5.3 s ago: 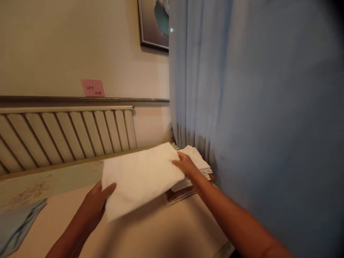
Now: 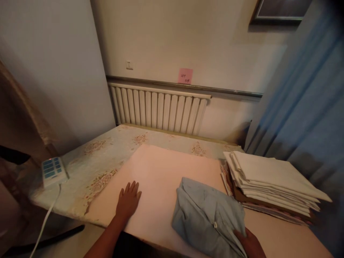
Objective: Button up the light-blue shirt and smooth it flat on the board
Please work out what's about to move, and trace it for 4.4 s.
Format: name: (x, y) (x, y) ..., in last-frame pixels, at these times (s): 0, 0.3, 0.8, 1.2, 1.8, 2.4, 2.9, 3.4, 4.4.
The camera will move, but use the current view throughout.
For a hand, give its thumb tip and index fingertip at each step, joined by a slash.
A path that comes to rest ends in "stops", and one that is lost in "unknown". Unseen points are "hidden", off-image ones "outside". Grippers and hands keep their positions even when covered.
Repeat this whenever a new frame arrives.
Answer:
light-blue shirt: (209, 217) (209, 219) (212, 219) (213, 218) (191, 215) (192, 216) (191, 210) (189, 176) (184, 194)
left hand: (139, 194)/(139, 185) (121, 197)/(118, 188) (141, 198)/(140, 193) (182, 210)/(177, 206) (155, 209)/(152, 203) (174, 191)/(174, 185) (177, 189)/(178, 188) (172, 155)/(173, 155) (160, 208)/(157, 209)
right hand: (235, 229)/(233, 229) (235, 230)/(233, 231) (236, 228)/(233, 228) (237, 227)/(233, 226) (216, 216)/(214, 213) (218, 246)/(210, 230) (215, 233)/(207, 225) (211, 158)/(207, 156) (214, 212)/(214, 214)

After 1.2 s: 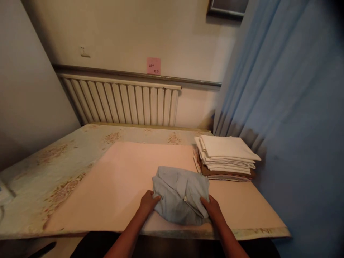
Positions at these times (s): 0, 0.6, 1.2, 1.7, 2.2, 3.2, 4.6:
light-blue shirt: (181, 195) (160, 198) (161, 198) (162, 197) (160, 174) (157, 184) (164, 187)
left hand: (158, 197)/(154, 194) (130, 203)/(128, 198) (148, 181)/(148, 176) (153, 179)/(154, 178) (146, 149)/(147, 148) (136, 200)/(134, 202) (138, 190)/(140, 188)
right hand: (203, 197)/(201, 197) (187, 193)/(186, 191) (188, 215)/(182, 205) (184, 207)/(179, 202) (180, 145)/(178, 144) (186, 190)/(186, 192) (190, 181)/(187, 177)

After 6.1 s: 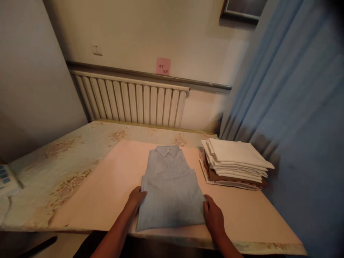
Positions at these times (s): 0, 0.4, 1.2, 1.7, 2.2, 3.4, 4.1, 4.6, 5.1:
light-blue shirt: (170, 189) (169, 190) (170, 190) (170, 189) (169, 190) (165, 187) (162, 188) stops
left hand: (145, 191)/(147, 191) (151, 182)/(154, 181) (153, 182)/(154, 181) (155, 183)/(157, 182) (153, 182)/(156, 179) (161, 191)/(163, 191) (159, 194)/(163, 192) (159, 197)/(162, 196) (150, 201)/(154, 201)
right hand: (206, 202)/(204, 195) (204, 203)/(203, 196) (204, 203)/(203, 198) (204, 203)/(203, 197) (204, 203)/(203, 197) (180, 205)/(178, 199) (170, 199)/(164, 197) (162, 194)/(159, 193) (164, 206)/(163, 215)

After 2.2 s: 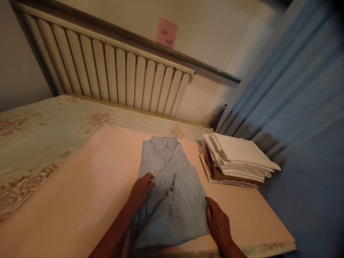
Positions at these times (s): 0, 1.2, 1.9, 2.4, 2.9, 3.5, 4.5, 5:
left hand: (150, 182)/(153, 179) (163, 197)/(164, 196) (160, 201)/(165, 198) (161, 205)/(164, 204) (149, 213)/(155, 212) (148, 215)/(153, 213) (154, 212)/(157, 202) (158, 233)/(157, 213)
right hand: (209, 206)/(207, 199) (189, 216)/(185, 208) (177, 209)/(169, 207) (168, 203)/(163, 202) (171, 221)/(170, 233) (167, 216)/(164, 217) (164, 205)/(157, 203) (171, 183)/(164, 181)

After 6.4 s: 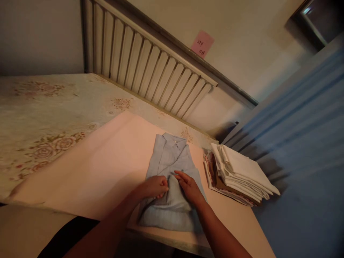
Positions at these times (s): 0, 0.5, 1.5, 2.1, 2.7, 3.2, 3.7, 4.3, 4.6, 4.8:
left hand: (166, 191)/(166, 190) (165, 191)/(166, 189) (165, 189)/(166, 189) (167, 172)/(167, 181) (153, 173)/(156, 167) stops
right hand: (179, 180)/(173, 172) (177, 175)/(172, 171) (196, 193)/(195, 189) (182, 181)/(183, 176) (169, 201)/(168, 184) (183, 178)/(180, 173) (186, 170)/(183, 172) (187, 170)/(184, 172) (191, 167)/(188, 168) (186, 172)/(184, 166)

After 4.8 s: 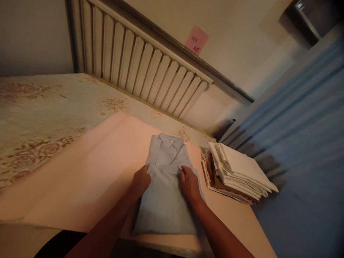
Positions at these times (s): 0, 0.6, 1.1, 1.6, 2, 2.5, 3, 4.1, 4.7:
left hand: (147, 175)/(151, 171) (146, 171)/(148, 164) (166, 189)/(169, 178) (167, 191)/(167, 178) (166, 190)/(165, 177) (166, 190)/(165, 177) (166, 190)/(164, 176) (149, 166)/(148, 161) (145, 164)/(146, 161)
right hand: (183, 174)/(180, 168) (160, 197)/(162, 179) (174, 182)/(169, 178) (190, 173)/(187, 170) (191, 167)/(188, 166) (176, 165)/(173, 166) (172, 163)/(169, 161) (171, 182)/(172, 173) (171, 183)/(172, 173)

